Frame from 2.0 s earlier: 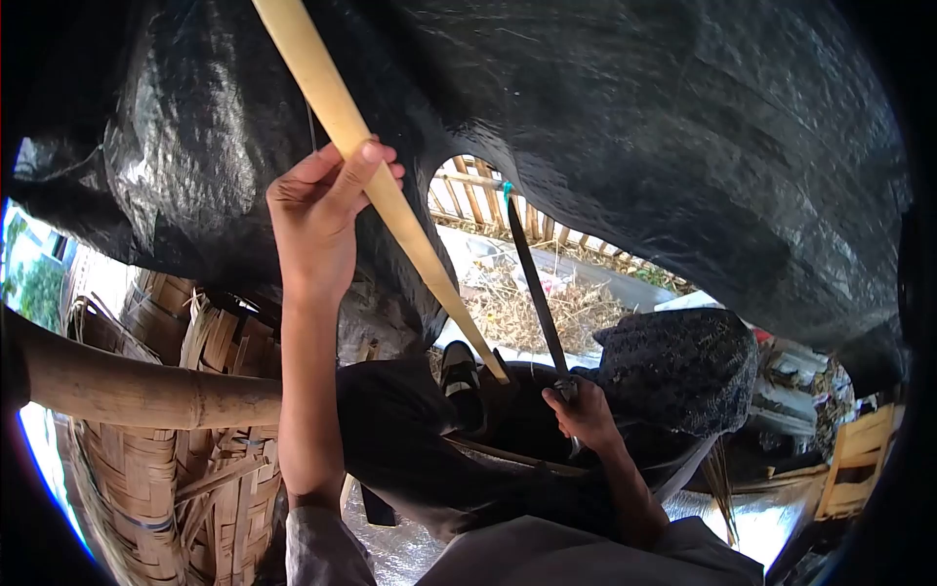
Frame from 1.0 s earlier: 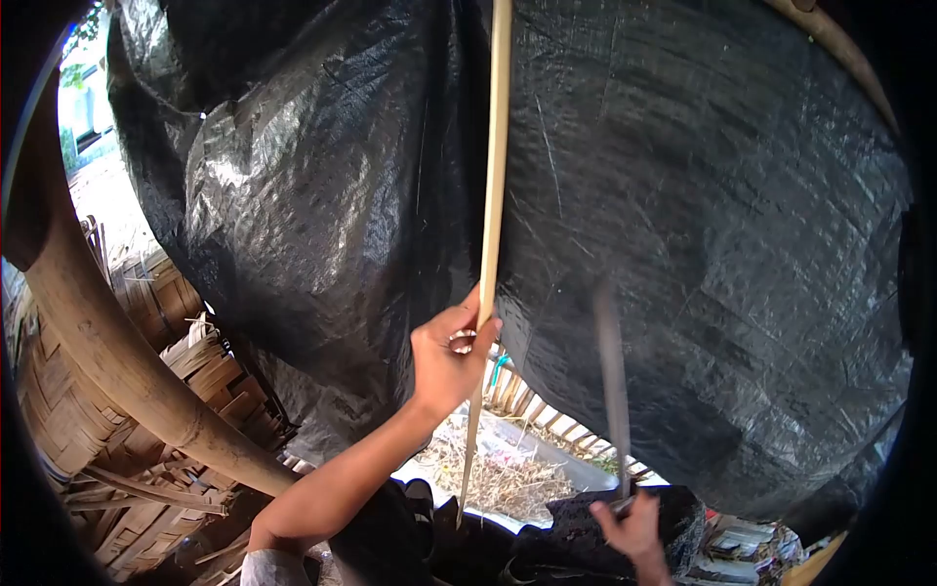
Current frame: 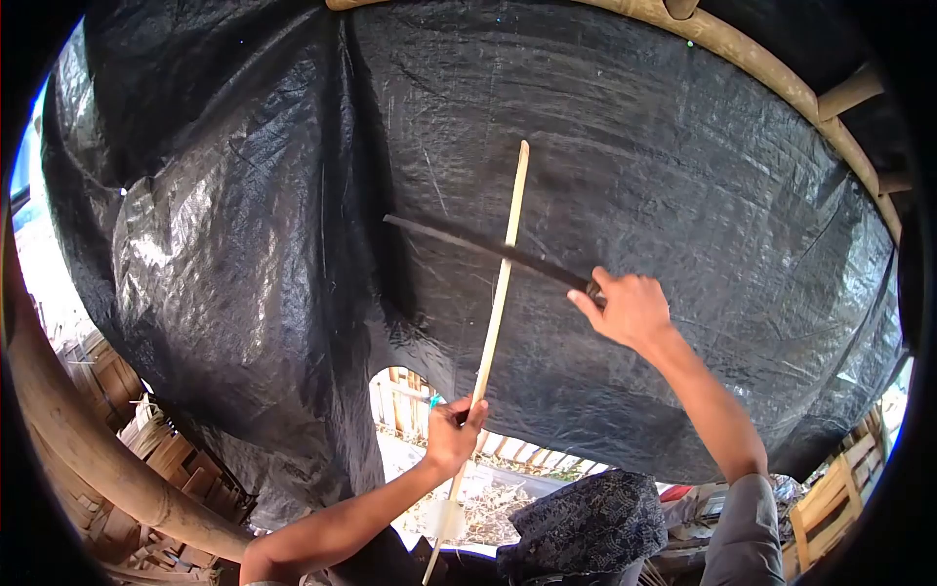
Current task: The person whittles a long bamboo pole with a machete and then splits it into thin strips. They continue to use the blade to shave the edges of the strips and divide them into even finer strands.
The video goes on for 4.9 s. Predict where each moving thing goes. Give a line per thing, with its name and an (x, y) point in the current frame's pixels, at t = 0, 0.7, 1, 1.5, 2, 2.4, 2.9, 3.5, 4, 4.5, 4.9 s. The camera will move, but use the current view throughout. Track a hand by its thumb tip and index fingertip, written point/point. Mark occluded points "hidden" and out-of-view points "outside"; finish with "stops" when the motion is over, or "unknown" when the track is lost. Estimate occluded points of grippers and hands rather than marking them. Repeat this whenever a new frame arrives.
long flat bamboo strip: (488, 356) (507, 345) (503, 339) (508, 354) (523, 346) (515, 365) (517, 356) (520, 364) (522, 356) (493, 357) (490, 350)
machete: (505, 253) (468, 390) (472, 374) (463, 402) (494, 368) (515, 269) (569, 214) (563, 233) (605, 184) (504, 391) (468, 372)
left hand: (485, 404)/(489, 412) (504, 395)/(510, 391) (489, 389)/(499, 390) (498, 411)/(508, 407) (505, 411)/(522, 398) (505, 409)/(514, 402) (506, 411)/(519, 398) (508, 415)/(518, 406) (509, 414)/(524, 408) (483, 403)/(491, 407) (481, 396)/(499, 389)
right hand: (571, 299)/(601, 292) (551, 386)/(587, 358) (557, 381)/(591, 350) (546, 415)/(569, 377) (576, 396)/(602, 371) (581, 335)/(606, 324) (613, 288)/(629, 293) (613, 287)/(627, 296) (638, 248)/(645, 273) (572, 420)/(592, 407) (542, 412)/(559, 401)

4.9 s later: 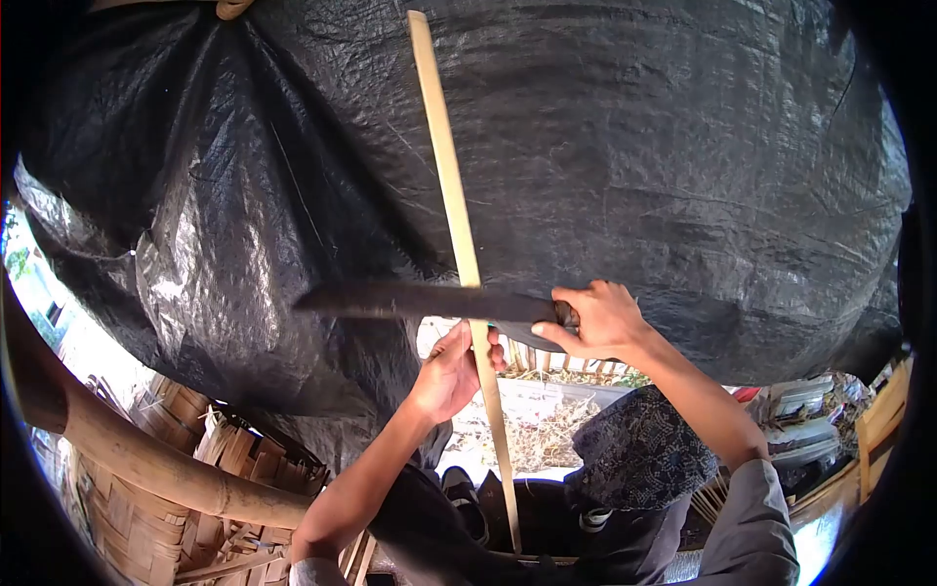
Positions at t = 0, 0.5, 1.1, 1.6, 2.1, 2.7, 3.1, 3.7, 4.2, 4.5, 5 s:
long flat bamboo strip: (470, 275) (477, 248) (459, 279) (469, 273) (473, 282) (492, 280) (493, 272) (490, 284) (490, 289) (478, 294) (430, 357)
machete: (457, 303) (514, 278) (608, 313) (569, 299) (537, 341) (500, 248) (496, 296) (509, 219) (526, 194) (530, 196) (577, 308)
left hand: (468, 328)/(491, 316) (485, 333)/(495, 309) (476, 342)/(478, 305) (485, 353)/(488, 331) (491, 360)/(500, 334) (507, 367)/(514, 327) (508, 372)/(516, 332) (506, 371)/(511, 334) (505, 364)/(509, 332) (492, 360)/(495, 331) (430, 350)/(426, 313)
right hand: (545, 334)/(568, 317) (602, 316)/(622, 294) (686, 339)/(713, 312) (650, 332)/(677, 305) (625, 353)/(649, 320) (596, 305)/(621, 283) (595, 304)/(618, 282) (603, 271)/(622, 265) (610, 256)/(634, 249) (597, 262)/(625, 292) (597, 330)/(593, 372)

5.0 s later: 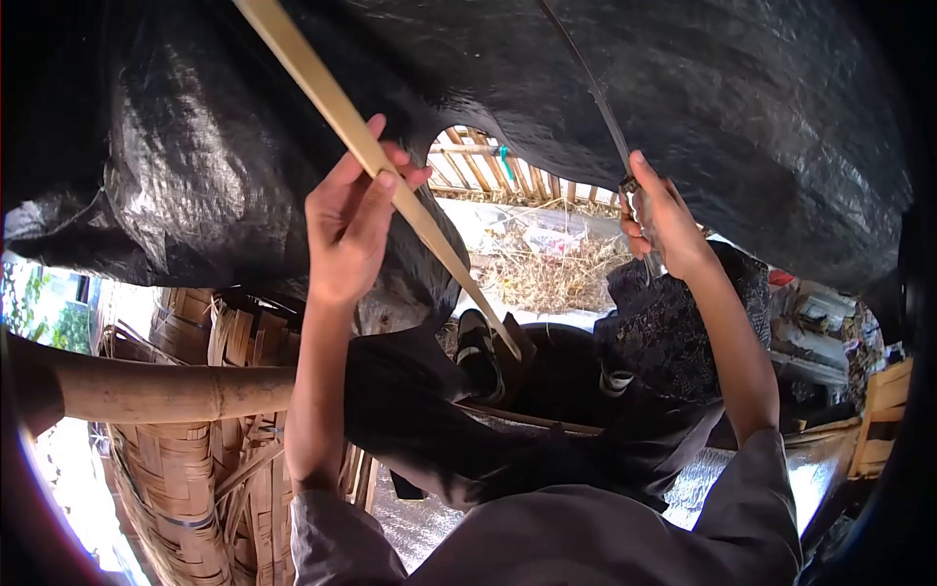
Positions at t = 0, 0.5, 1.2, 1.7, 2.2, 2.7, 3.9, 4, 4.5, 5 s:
long flat bamboo strip: (392, 183) (394, 202) (514, 247) (517, 283) (513, 294) (506, 294) (397, 321) (370, 319) (370, 295) (355, 297)
machete: (608, 117) (638, 147) (496, 192) (531, 214) (520, 226) (540, 268) (428, 244) (451, 247) (518, 298) (504, 269)
left hand: (389, 173)/(384, 124) (381, 196)/(384, 154) (496, 256)/(481, 237) (423, 476)/(392, 465) (421, 471)/(396, 470) (423, 471)/(388, 459) (43, 311)/(120, 236) (57, 278)/(104, 221) (114, 204)/(162, 230) (126, 213)/(161, 235)
right hand: (636, 151)/(629, 209) (651, 151)/(659, 218) (500, 288)/(519, 282) (517, 266)/(543, 277) (513, 282)/(546, 293) (500, 292)/(545, 302) (444, 347)/(473, 329) (473, 347)/(503, 323) (539, 362)/(547, 366) (508, 339)/(516, 343)

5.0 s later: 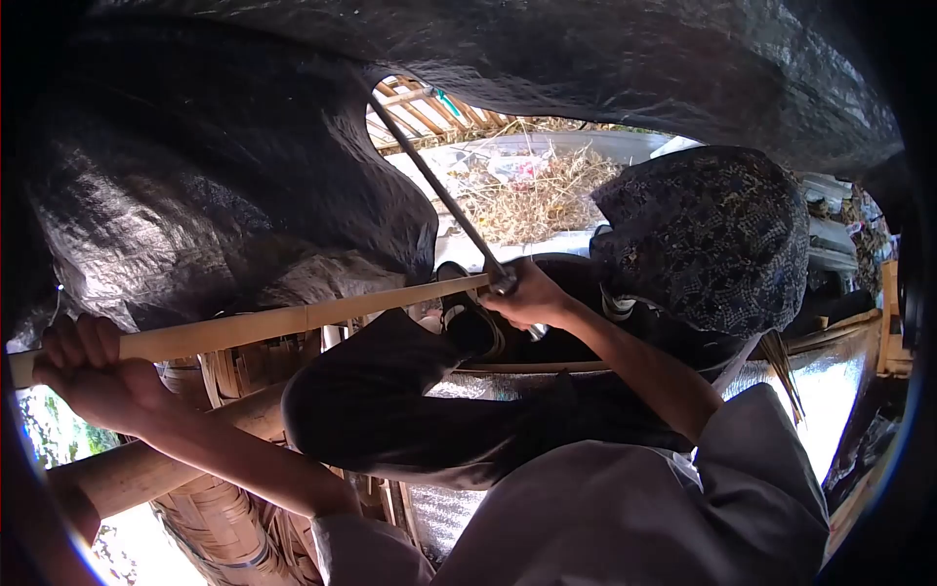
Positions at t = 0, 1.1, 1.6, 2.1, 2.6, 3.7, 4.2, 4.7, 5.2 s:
long flat bamboo strip: (286, 321) (280, 306) (279, 312) (270, 307) (265, 311) (279, 325) (287, 333) stops
machete: (461, 220) (462, 256) (457, 251) (482, 243) (466, 264) (453, 247) (466, 249) (471, 254) (475, 256)
left hand: (39, 359)/(71, 362) (75, 343)/(95, 331) (77, 344)/(98, 354) (75, 349)/(96, 359) (79, 347)/(100, 358) (95, 394)/(116, 401) (102, 421)/(125, 419) (108, 439)/(133, 432) (107, 432)/(128, 427)
right hand: (486, 303)/(497, 306) (508, 309)/(514, 310) (501, 305)/(507, 306) (512, 291)/(518, 287) (512, 307)/(515, 304) (493, 294)/(495, 290) (496, 293)/(500, 289) (500, 293)/(503, 291) (504, 298)/(506, 296)

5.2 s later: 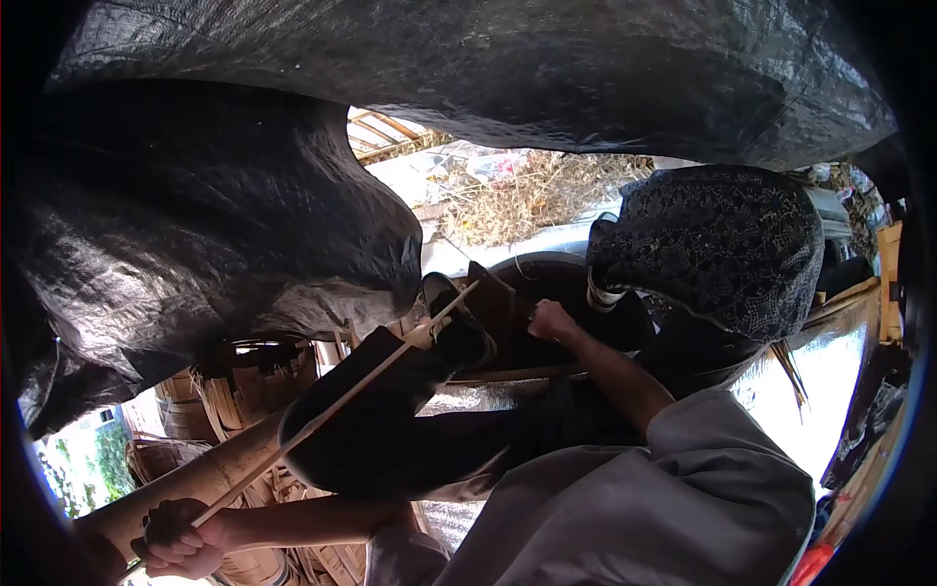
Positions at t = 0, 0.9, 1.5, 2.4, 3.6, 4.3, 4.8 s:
long flat bamboo strip: (322, 418) (320, 415) (319, 413) (313, 414) (293, 408) (272, 401) (288, 396)
machete: (495, 278) (491, 272) (473, 264) (486, 272) (480, 270) (473, 269) (472, 262)

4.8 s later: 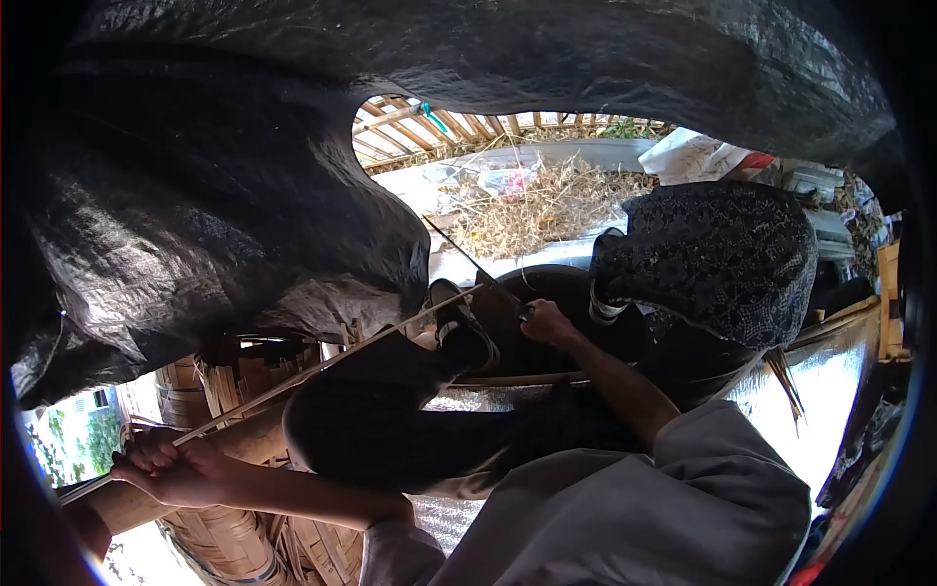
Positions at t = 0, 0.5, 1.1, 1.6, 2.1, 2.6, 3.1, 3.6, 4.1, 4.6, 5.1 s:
machete: (482, 270) (483, 269) (503, 256) (499, 259) (504, 275) (498, 264) (494, 266) (498, 272) (507, 291) (505, 284) (502, 279)
left hand: (117, 474)/(140, 471) (128, 489)/(155, 491) (115, 461)/(139, 464) (116, 460)/(137, 462) (130, 479)/(159, 484) (131, 482)/(155, 484) (130, 480)/(154, 483) (132, 480)/(147, 474) (134, 484)/(150, 474) (133, 485)/(150, 473) (130, 481)/(140, 466)

